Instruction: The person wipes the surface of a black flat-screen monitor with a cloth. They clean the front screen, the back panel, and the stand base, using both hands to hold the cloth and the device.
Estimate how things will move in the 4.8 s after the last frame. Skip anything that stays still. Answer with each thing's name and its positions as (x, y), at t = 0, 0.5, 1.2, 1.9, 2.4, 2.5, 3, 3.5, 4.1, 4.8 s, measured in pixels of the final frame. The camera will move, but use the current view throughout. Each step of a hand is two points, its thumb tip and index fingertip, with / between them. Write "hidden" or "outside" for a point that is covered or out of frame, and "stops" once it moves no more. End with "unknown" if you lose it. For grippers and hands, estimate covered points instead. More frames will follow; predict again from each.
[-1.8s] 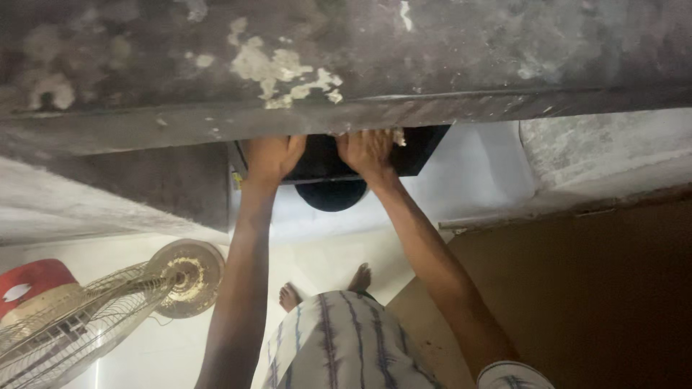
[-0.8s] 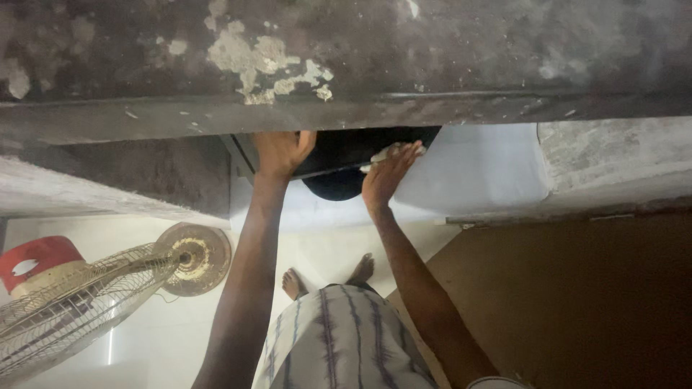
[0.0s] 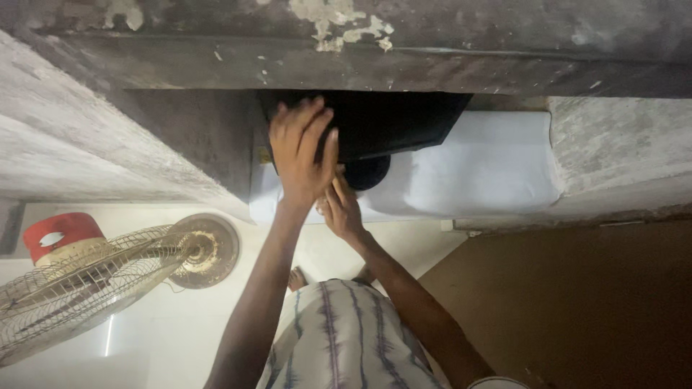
brown and white patterned cloth: (328, 194) (333, 171) (353, 168) (371, 164) (371, 155) (368, 157) (355, 163) (327, 172) (304, 175) (281, 186)
left hand: (334, 133)/(328, 114) (341, 203)/(331, 178) (336, 182)/(327, 163) (353, 192)/(325, 163) (347, 195)/(325, 163) (344, 194)/(325, 163) (344, 192)/(325, 163) (327, 192)/(308, 165) (298, 193)/(284, 179) (282, 189)/(290, 180)
right hand: (324, 196)/(329, 174) (334, 196)/(333, 173) (331, 183)/(332, 162) (374, 150)/(374, 142) (366, 141)/(370, 133) (367, 144)/(369, 139) (359, 168)/(361, 147) (323, 161)/(323, 152) (308, 167)/(305, 159) (288, 198)/(283, 177)

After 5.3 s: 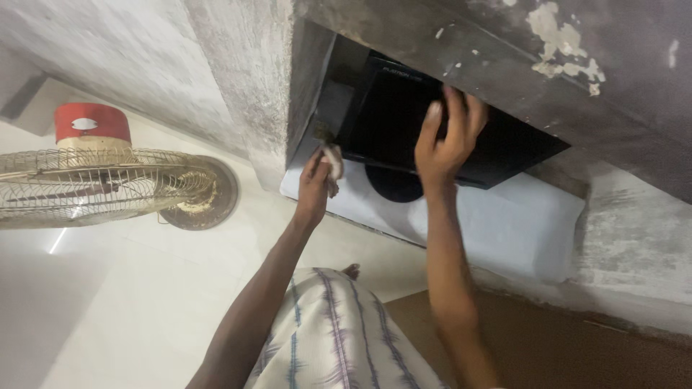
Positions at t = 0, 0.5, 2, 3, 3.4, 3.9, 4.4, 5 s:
black flat-screen monitor: (438, 124) (436, 133) (411, 147) (435, 184) (442, 186) (435, 180) (433, 181) (430, 174)
brown and white patterned cloth: (332, 162) (342, 147) hidden hidden (332, 129) (418, 110) (382, 123) (398, 114)
left hand: (326, 163)/(327, 148) (346, 142)/(337, 126) (408, 92)/(399, 90) (404, 132)/(377, 148) (422, 135)/(390, 147) (443, 137)/(431, 126) (365, 125)/(380, 108) (395, 124)/(399, 118)
right hand: (431, 109)/(443, 88) (422, 95)/(447, 73) (406, 129)/(426, 109) (492, 224)/(530, 212) (494, 228)/(531, 219) (497, 227)/(534, 221) (492, 223)/(530, 219) (495, 222)/(533, 215)

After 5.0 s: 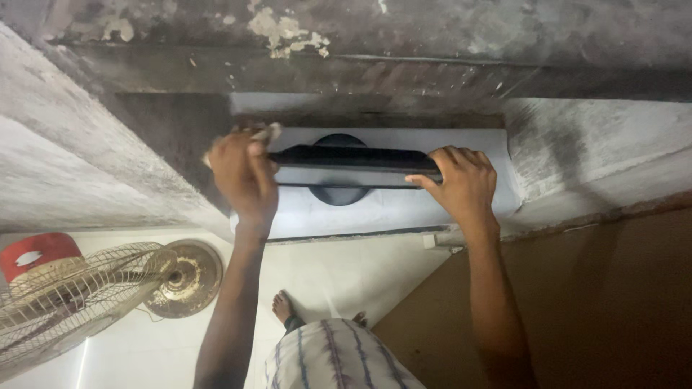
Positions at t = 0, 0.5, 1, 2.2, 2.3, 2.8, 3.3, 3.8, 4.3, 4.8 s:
black flat-screen monitor: (344, 168) (339, 179) (330, 172) (318, 170) (321, 169) (334, 165) (339, 169) (336, 163) (340, 168) (352, 159)
brown and white patterned cloth: (257, 136) (268, 167) (341, 161) (373, 163) (381, 164) (337, 149) (226, 142) (186, 139) (255, 148) (357, 137)
left hand: (256, 145)/(264, 139) (351, 169)/(345, 162) (420, 178)/(412, 158) (458, 185)/(448, 170) (467, 190)/(459, 172) (418, 176)/(402, 161) (299, 145)/(295, 141) (254, 129)/(254, 130) (334, 145)/(324, 145) (440, 158)/(422, 153)
right hand: (409, 180)/(434, 160) (390, 191)/(413, 173) (416, 174)/(422, 162) (408, 185)/(412, 164) (412, 187)/(418, 166) (413, 184)/(423, 174) (406, 180)/(417, 176) (410, 176)/(422, 172) (406, 178)/(420, 171) (421, 180)/(427, 171)

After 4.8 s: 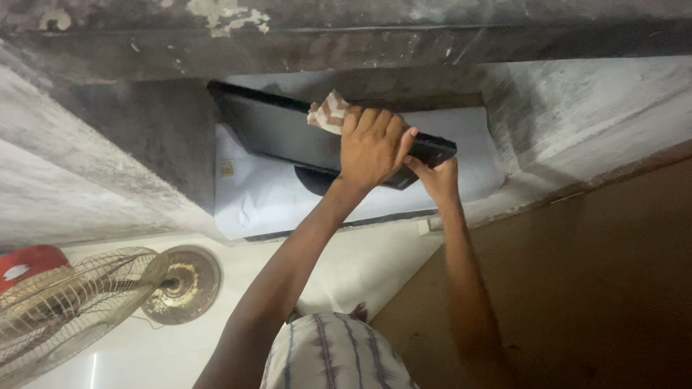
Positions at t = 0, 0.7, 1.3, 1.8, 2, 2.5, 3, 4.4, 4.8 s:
black flat-screen monitor: (330, 138) (373, 151) (357, 153) (346, 156) (340, 155) (336, 129) (322, 133) stops
brown and white patterned cloth: (330, 113) (375, 91) (373, 100) (335, 152) (339, 159) (295, 133) (273, 138) (310, 149) (280, 177)
left hand: (415, 129)/(398, 126) (433, 139)/(423, 138) (386, 154)/(407, 121) (339, 179)/(350, 149) (343, 170)/(324, 139) (310, 143)/(299, 118) (290, 157)/(281, 140) (249, 157)/(262, 148) (248, 154)/(266, 148)
right hand: (403, 157)/(409, 148) (405, 185)/(422, 181) (317, 207)/(364, 188) (269, 224)/(284, 206) (265, 220)/(271, 210) (245, 212)/(281, 172) (279, 207)/(296, 179) (304, 167)/(317, 153) (252, 191)/(275, 168)

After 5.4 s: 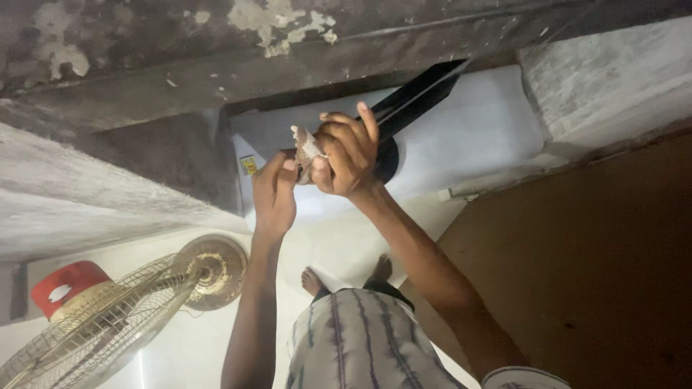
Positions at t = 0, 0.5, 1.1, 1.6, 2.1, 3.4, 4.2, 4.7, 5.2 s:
black flat-screen monitor: (373, 121) (365, 122) (368, 117) (361, 118) (356, 123) (354, 114) (365, 112) stops
brown and white patterned cloth: (307, 151) (352, 113) (440, 80) (428, 80) (345, 107) (391, 90) (423, 90) stops
left hand: (291, 163)/(299, 161) (284, 155)/(296, 150) (281, 157)/(294, 148) (277, 159)/(300, 139) (275, 161)/(304, 142) (228, 153)/(268, 142) (214, 103)/(237, 84) (366, 111)/(337, 81) (369, 120)/(337, 101)
right hand: (317, 155)/(316, 137) (364, 118)/(364, 103) (460, 54)/(458, 41) (452, 54)/(444, 49) (355, 106)/(353, 104) (401, 73)/(404, 58) (428, 90)/(436, 89) (426, 93)/(434, 92) (425, 98)/(435, 92)

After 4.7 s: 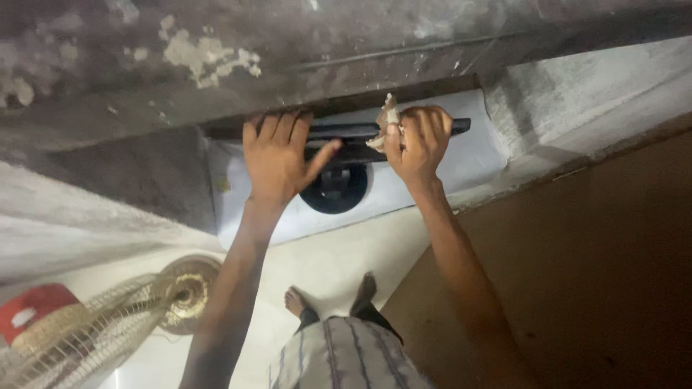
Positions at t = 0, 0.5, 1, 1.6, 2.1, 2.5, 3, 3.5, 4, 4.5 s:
black flat-screen monitor: (337, 140) (336, 144) (343, 159) (344, 161) (341, 161) (331, 159) (325, 166) (325, 179) stops
brown and white patterned cloth: (386, 122) (388, 125) (388, 136) (392, 138) (433, 130) (351, 137) (332, 149) (421, 148) (353, 150) (331, 160)
left hand: (335, 142)/(306, 116) (338, 151)/(307, 134) (339, 163)/(306, 151) (339, 166)/(305, 156) (335, 165)/(299, 154) (328, 166)/(297, 151) (321, 176)/(296, 161) (328, 181)/(299, 167) (325, 181)/(298, 167) (319, 180)/(300, 168)
right hand: (391, 124)/(399, 122) (390, 129)/(400, 123) (384, 142)/(398, 128) (390, 147)/(407, 129) (429, 132)/(440, 123) (348, 143)/(358, 133) (329, 157)/(341, 148) (418, 145)/(425, 138) (348, 153)/(357, 147) (325, 162)/(339, 159)

